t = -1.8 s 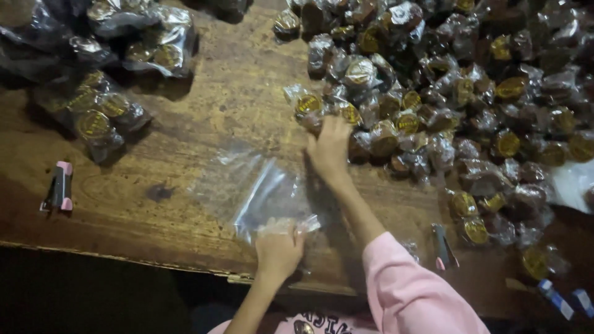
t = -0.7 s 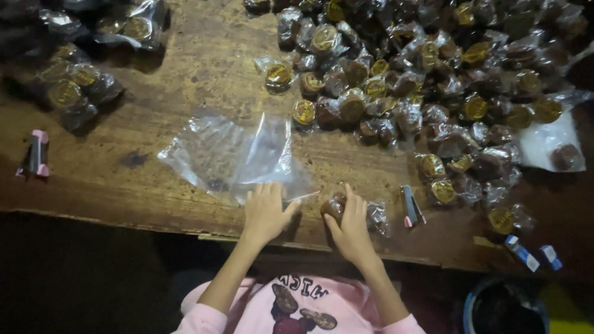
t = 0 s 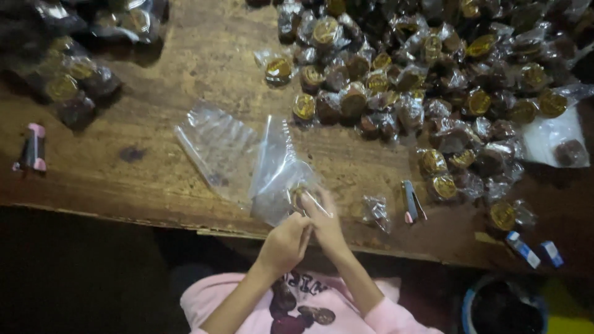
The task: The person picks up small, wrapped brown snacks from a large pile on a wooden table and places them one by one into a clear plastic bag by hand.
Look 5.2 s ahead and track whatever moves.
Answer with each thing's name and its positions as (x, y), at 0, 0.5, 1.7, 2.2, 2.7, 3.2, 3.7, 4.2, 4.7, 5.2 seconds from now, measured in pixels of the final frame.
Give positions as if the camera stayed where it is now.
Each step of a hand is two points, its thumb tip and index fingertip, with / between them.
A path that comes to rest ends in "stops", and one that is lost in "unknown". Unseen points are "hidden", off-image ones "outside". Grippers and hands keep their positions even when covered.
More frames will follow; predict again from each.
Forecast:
clear plastic bag: (283, 178) (274, 175) (269, 163) (269, 173) (281, 169) (283, 177) (289, 190) (294, 178) (295, 163) (290, 163)
wrapped brown snack: (299, 197) (277, 195) (268, 195) (272, 198) (260, 187) (265, 185) (271, 182) (277, 180) (279, 164) (280, 164)
wrapped brown snack: (354, 100) (354, 98) (353, 190) (328, 191) (288, 178) (300, 166) (304, 175) (306, 171) (307, 155) (305, 151)
wrapped brown snack: hidden hidden (368, 124) (368, 124) (368, 124) (368, 124) (371, 123) (370, 144) (356, 133) (307, 190)
left hand: (308, 228)/(310, 227) (297, 209)/(289, 193) (288, 199)/(291, 180) (310, 207)/(314, 184) (287, 189)/(288, 188) (302, 175)/(290, 153) (306, 190)/(312, 170) (305, 211)/(304, 182) (299, 191)/(307, 162) (291, 202)/(284, 186)
right hand: (304, 196)/(306, 183) (346, 119)/(348, 111) (350, 196)/(360, 170) (317, 192)/(315, 181) (321, 210)/(322, 208) (306, 191)/(306, 181) (358, 132)/(356, 134) (364, 144)/(369, 145) (350, 143)/(369, 118) (306, 187)/(305, 178)

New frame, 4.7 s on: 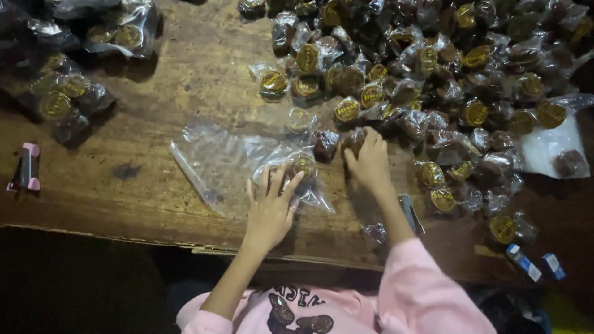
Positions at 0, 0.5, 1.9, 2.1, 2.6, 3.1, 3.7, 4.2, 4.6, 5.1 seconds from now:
clear plastic bag: (291, 174) (286, 175) (287, 177) (287, 176) (294, 184) (303, 204) (301, 202) (301, 195) (274, 171) (274, 167)
wrapped brown snack: (275, 176) (275, 177) (275, 177) (275, 177) (275, 177) (267, 173) (257, 169) (257, 165) (241, 142) (241, 142)
wrapped brown snack: (303, 167) (301, 164) (301, 164) (301, 164) (301, 164) (291, 163) (287, 158) (286, 150) (270, 131) (270, 131)
wrapped brown snack: (354, 143) (303, 202) (299, 198) (297, 195) (275, 158) (293, 191) (288, 182) (286, 178) (266, 157) (267, 160)
wrapped brown snack: (325, 145) (325, 145) (325, 145) (325, 145) (325, 145) (325, 145) (325, 145) (325, 145) (364, 135) (357, 143)
left hand: (295, 203)/(303, 174) (286, 214)/(280, 199) (295, 233)/(285, 237) (295, 227)/(282, 236) (308, 249)/(304, 256) (275, 158)/(271, 147) (297, 179)/(295, 154) (290, 198)/(295, 158) (294, 189)/(288, 167) (300, 220)/(295, 199)
right hand: (348, 153)/(366, 129) (302, 200)/(301, 191) (302, 199)/(313, 192) (298, 213)/(326, 190) (278, 184)/(280, 150) (274, 200)/(306, 169) (288, 204)/(304, 163) (330, 146)/(328, 132) (348, 139)/(372, 131) (351, 148)/(371, 128)

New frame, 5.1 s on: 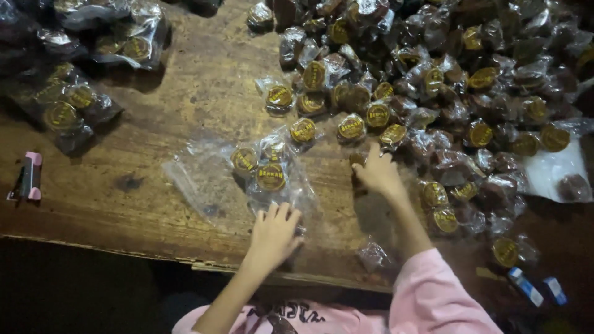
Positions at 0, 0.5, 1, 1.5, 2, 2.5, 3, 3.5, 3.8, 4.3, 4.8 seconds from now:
clear plastic bag: (276, 186) (279, 194) (274, 194) (283, 201) (280, 197) (281, 199) (279, 200) (279, 202) (276, 202) (279, 214) (281, 223)
wrapped brown snack: (244, 161) (244, 161) (244, 161) (244, 161) (244, 161) (244, 161) (244, 161) (244, 161) (244, 161) (227, 193) (227, 196)
wrapped brown snack: (274, 149) (274, 149) (274, 149) (274, 149) (274, 149) (274, 149) (274, 149) (274, 149) (274, 149) (252, 174) (254, 176)
wrapped brown snack: (270, 176) (270, 176) (270, 176) (270, 176) (270, 176) (270, 176) (270, 176) (270, 176) (270, 176) (263, 192) (265, 196)
wrapped brown snack: (359, 162) (375, 216) (302, 242) (281, 218) (287, 216) (296, 222) (288, 223) (276, 226) (272, 227) (265, 216) (276, 228)
left hand: (301, 240)/(297, 219) (303, 247)/(300, 224) (297, 243)/(293, 239) (287, 270)/(279, 255) (284, 256)/(278, 256) (290, 257)/(285, 256) (290, 263)/(285, 261) (291, 266)/(286, 262) (285, 262)/(281, 262) (308, 280)/(303, 280) (272, 220)/(270, 191)
right hand: (353, 167)/(373, 147) (365, 223)/(388, 211) (301, 234)/(306, 218) (284, 220)/(296, 195) (276, 240)/(291, 205) (292, 224)/(302, 202) (285, 231)/(297, 189) (279, 225)/(289, 198) (281, 244)/(258, 225) (265, 229)/(249, 214) (276, 253)/(281, 209)

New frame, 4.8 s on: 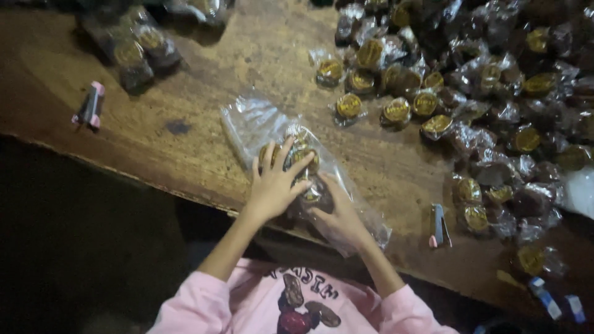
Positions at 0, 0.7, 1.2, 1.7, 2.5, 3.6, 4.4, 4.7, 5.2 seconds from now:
clear plastic bag: (317, 187) (314, 190) (314, 188) (318, 190) (309, 186) (325, 188) (333, 180) (340, 177) (336, 184)
wrapped brown snack: (269, 154) (273, 141) (272, 137) (278, 143) (279, 137) (319, 159) (319, 159) (319, 159) (313, 152)
wrapped brown snack: (297, 139) (300, 129) (301, 127) (305, 131) (308, 127) (338, 139) stops
wrapped brown snack: (304, 161) (307, 150) (305, 146) (312, 153) (312, 153) (349, 166) (349, 166) (349, 166) (343, 160)
wrapped brown snack: (311, 192) (306, 196) (306, 196) (306, 195) (301, 192) (307, 192) (326, 186) (325, 180) hidden
wrapped brown snack: (348, 106) (348, 80) (358, 76) (369, 72) (327, 119) (361, 237) (351, 172) stops
left hand: (310, 182)/(312, 155) (310, 190)/(314, 160) (312, 189)/(315, 159) (311, 188)/(315, 160) (308, 187)/(317, 158) (363, 227)/(366, 201) (391, 219)/(396, 201) (398, 227)/(406, 212) (340, 189)/(353, 170)
right hand: (309, 214)/(318, 175) (336, 91)/(344, 92) (363, 69)/(379, 49) (366, 77)/(367, 67) (321, 136)/(326, 94) (356, 231)/(360, 215) (354, 195)/(364, 184) (357, 197)/(370, 186) (344, 192)/(356, 178)

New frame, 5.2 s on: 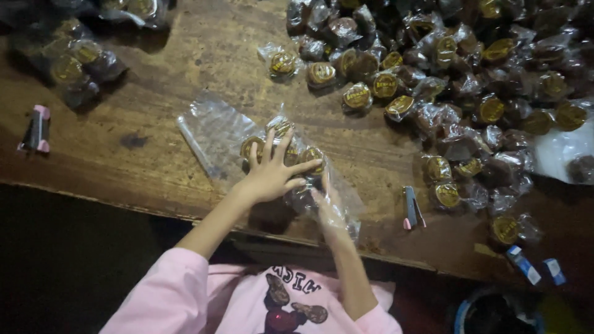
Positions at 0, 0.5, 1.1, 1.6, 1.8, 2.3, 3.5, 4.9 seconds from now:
clear plastic bag: (302, 176) (298, 171) (301, 189) (306, 204) (296, 212) (319, 212) (297, 192) (312, 217)
wrapped brown snack: (253, 149) (247, 160) hidden hidden hidden hidden hidden hidden
small pink and metal stapler: (411, 208) (411, 208) (411, 208) (411, 208) (411, 208) (411, 208) (411, 208) (334, 138)
left hand: (305, 181)/(317, 161) (308, 186)/(316, 161) (318, 188)/(307, 171) (328, 179)/(315, 173) (326, 176)/(317, 175) (319, 197)/(319, 185) (306, 166)/(306, 153) (314, 174)/(308, 168)
right hand: (310, 184)/(323, 168) (372, 179)/(347, 171) (398, 170)/(400, 161) (312, 217)/(307, 219) (294, 237)/(287, 233) (332, 202)/(361, 164) (361, 159)/(371, 144) (324, 121)/(327, 154)

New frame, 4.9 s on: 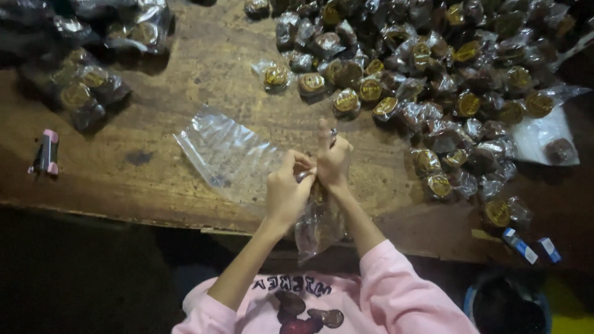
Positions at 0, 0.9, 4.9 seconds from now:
clear plastic bag: (317, 213) (272, 166) hidden
small pink and metal stapler: (331, 139) (403, 193) hidden
left hand: (316, 173)/(310, 167) (273, 160)/(258, 160) outside
right hand: (321, 125)/(325, 156) (411, 194)/(420, 196) unknown

